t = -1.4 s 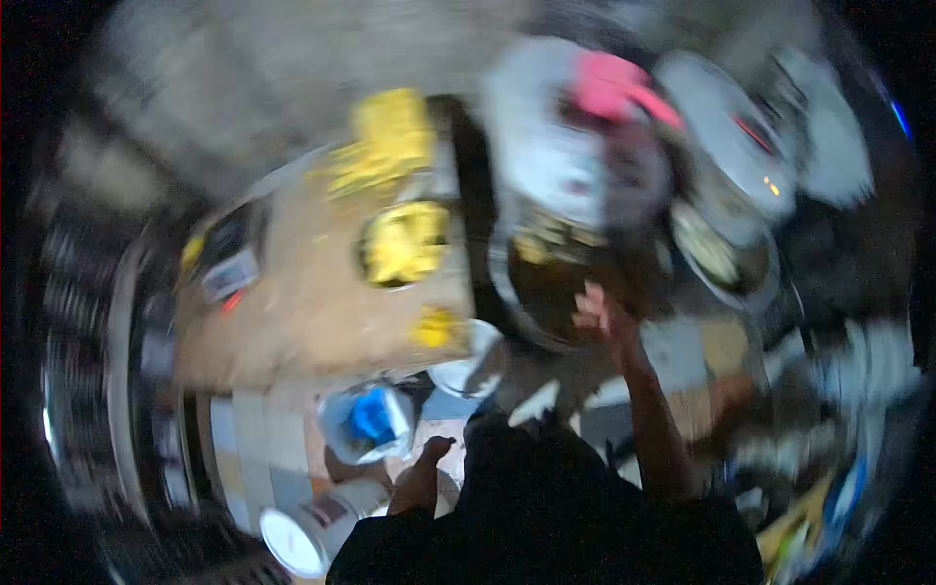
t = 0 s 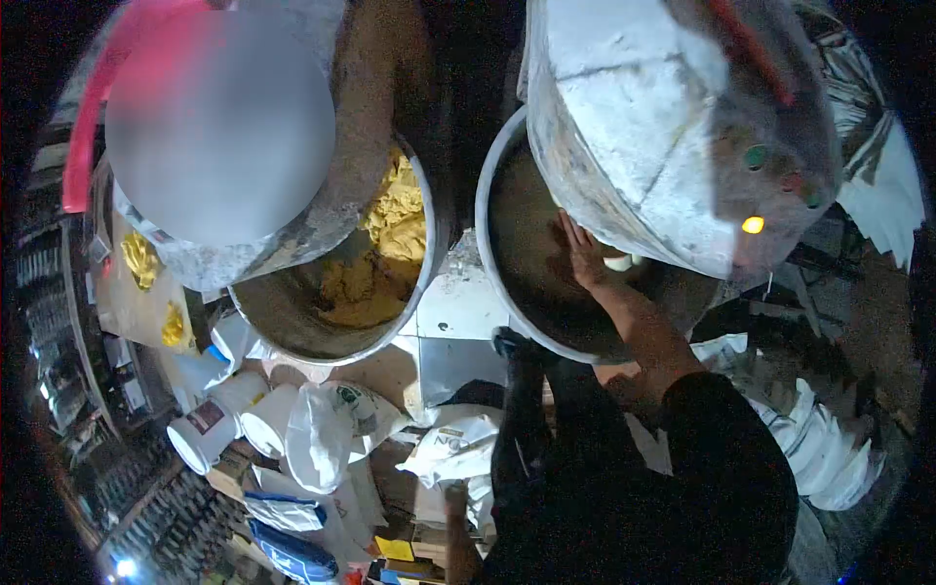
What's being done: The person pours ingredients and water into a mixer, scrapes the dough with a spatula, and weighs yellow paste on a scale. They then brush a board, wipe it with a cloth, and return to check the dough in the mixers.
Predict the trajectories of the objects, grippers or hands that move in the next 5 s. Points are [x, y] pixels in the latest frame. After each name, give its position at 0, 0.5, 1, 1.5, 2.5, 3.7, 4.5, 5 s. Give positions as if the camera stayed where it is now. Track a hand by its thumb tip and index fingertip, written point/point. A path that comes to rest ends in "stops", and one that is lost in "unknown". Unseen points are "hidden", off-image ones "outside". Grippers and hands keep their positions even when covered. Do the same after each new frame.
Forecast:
red-handled dough scraper: [752, 51] [752, 51] [752, 51] hidden [569, 227] [632, 309] [767, 43] [790, 68]
left hand: [454, 481]/[455, 479] [492, 502]/[492, 498] [491, 499]/[493, 494] [470, 492]/[469, 488] [505, 512]/[508, 509] [493, 517]/[495, 513] [418, 439]/[421, 431] [350, 439]/[359, 437]
right hand: [566, 249]/[568, 223] [570, 274]/[563, 248] [721, 370]/[727, 337] [851, 112]/[841, 66] [575, 247]/[577, 230] [631, 311]/[635, 300] [825, 102]/[807, 49] unknown

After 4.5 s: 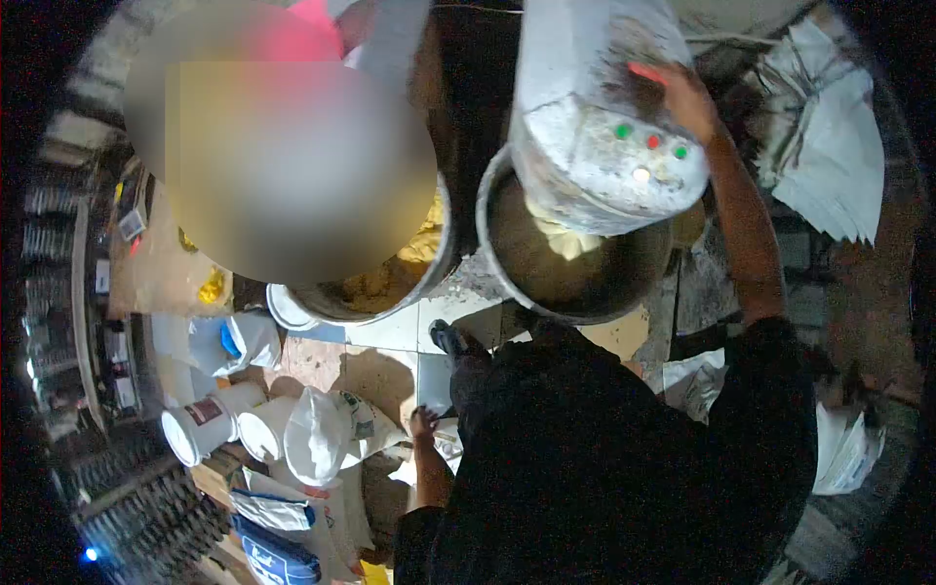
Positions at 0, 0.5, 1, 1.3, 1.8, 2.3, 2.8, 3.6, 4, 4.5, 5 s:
pink plastic water scoop: [300, 32] [300, 32] [308, 44] [383, 63] [541, 281] [555, 290] [554, 296] [550, 294] stops
red-handled dough scraper: [643, 75] [665, 87] stops
left hand: [420, 407]/[422, 403] [355, 413]/[364, 414] [380, 425]/[387, 423] [422, 427]/[429, 427] [462, 411]/[466, 412] [456, 401]/[455, 401] [471, 409]/[471, 408] stops
right hand: [675, 94]/[655, 68] [290, 57]/[311, 66] [281, 49]/[297, 64] [394, 87]/[413, 117] [597, 295]/[591, 317] [603, 298]/[591, 316] [603, 303]/[594, 324] [601, 298]/[594, 322] stops

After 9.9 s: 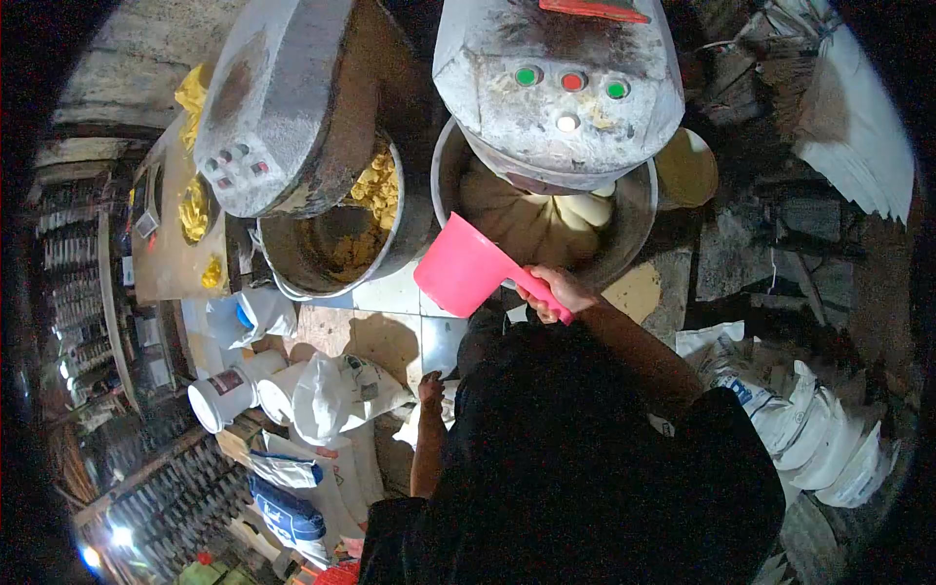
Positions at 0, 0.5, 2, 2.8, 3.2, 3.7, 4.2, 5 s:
pink plastic water scoop: [465, 266] [418, 215] [230, 65] stops
left hand: [436, 372]/[439, 371] [446, 415]/[446, 411] [266, 385]/[274, 383] [213, 436]/[214, 438] [169, 400]/[169, 402] [132, 330]/[131, 330] [126, 278]/[124, 279] [124, 270]/[123, 270]
right hand: [529, 269]/[526, 296] [481, 214]/[479, 238] [106, 237]/[99, 228] [206, 325]/[210, 321] [155, 315]/[152, 310] [135, 256]/[135, 249] [119, 237]/[119, 234] [118, 206]/[120, 204]

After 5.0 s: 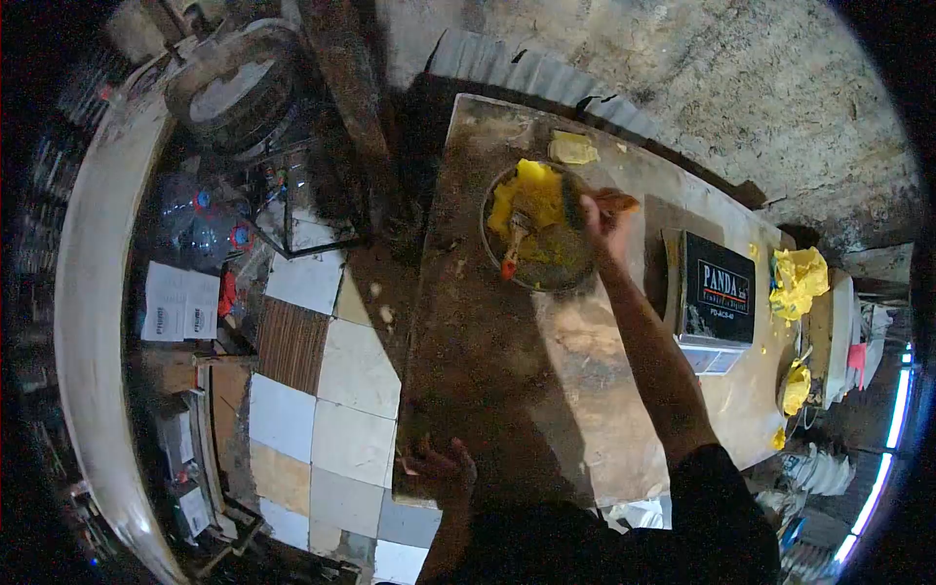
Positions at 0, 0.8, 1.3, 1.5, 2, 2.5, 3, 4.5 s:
wooden-handled brush: [597, 202] [566, 191] [730, 416] [678, 447] [725, 401] [741, 442] [748, 444] [756, 364]
left hand: [456, 442]/[423, 436] [458, 452]/[421, 448] [475, 449]/[438, 448] [516, 464]/[479, 472] [577, 494]/[556, 498] [774, 376]/[779, 354] [781, 359]/[777, 348] [507, 523]/[482, 542]
right hand: [588, 202]/[589, 202] [575, 190]/[586, 188] [740, 422]/[744, 414] [707, 446]/[719, 427] [750, 397]/[749, 391] [758, 444]/[763, 439] [763, 445]/[767, 440] [770, 379]/[772, 375]

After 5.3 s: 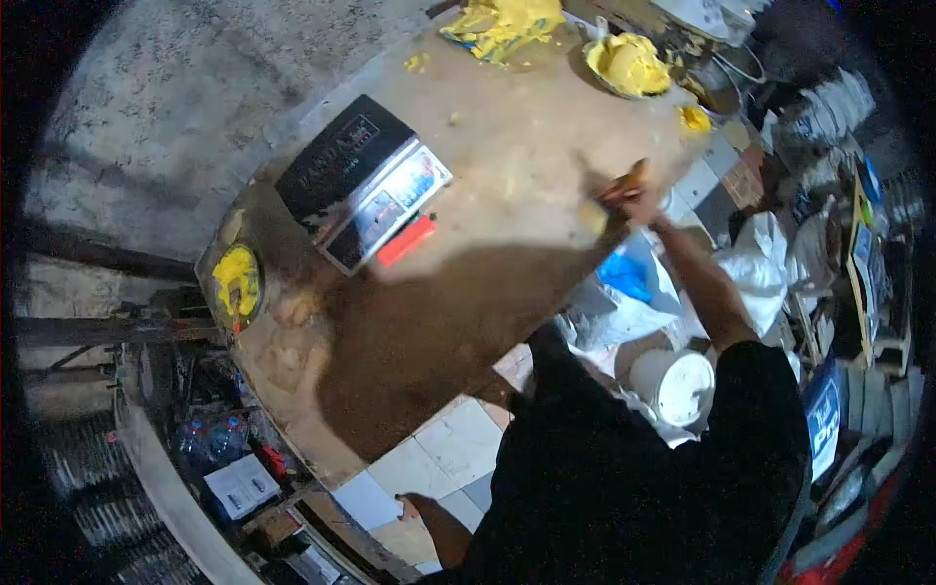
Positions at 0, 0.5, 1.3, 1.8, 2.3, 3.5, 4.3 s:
wooden-handled brush: [614, 195] [510, 214] [603, 110] [395, 380] [342, 430] [382, 378] [217, 290]
left hand: [385, 501]/[391, 512] [401, 481]/[420, 475] [492, 518]/[495, 517] [417, 530]/[418, 529] [414, 526]/[420, 525] [429, 548]/[434, 545] [403, 570]/[411, 569]
right hand: [614, 197]/[610, 189] [533, 157]/[537, 154] [581, 116]/[584, 107] [394, 378]/[397, 372] [342, 423]/[343, 412] [387, 394]/[379, 386] [209, 294]/[201, 283]

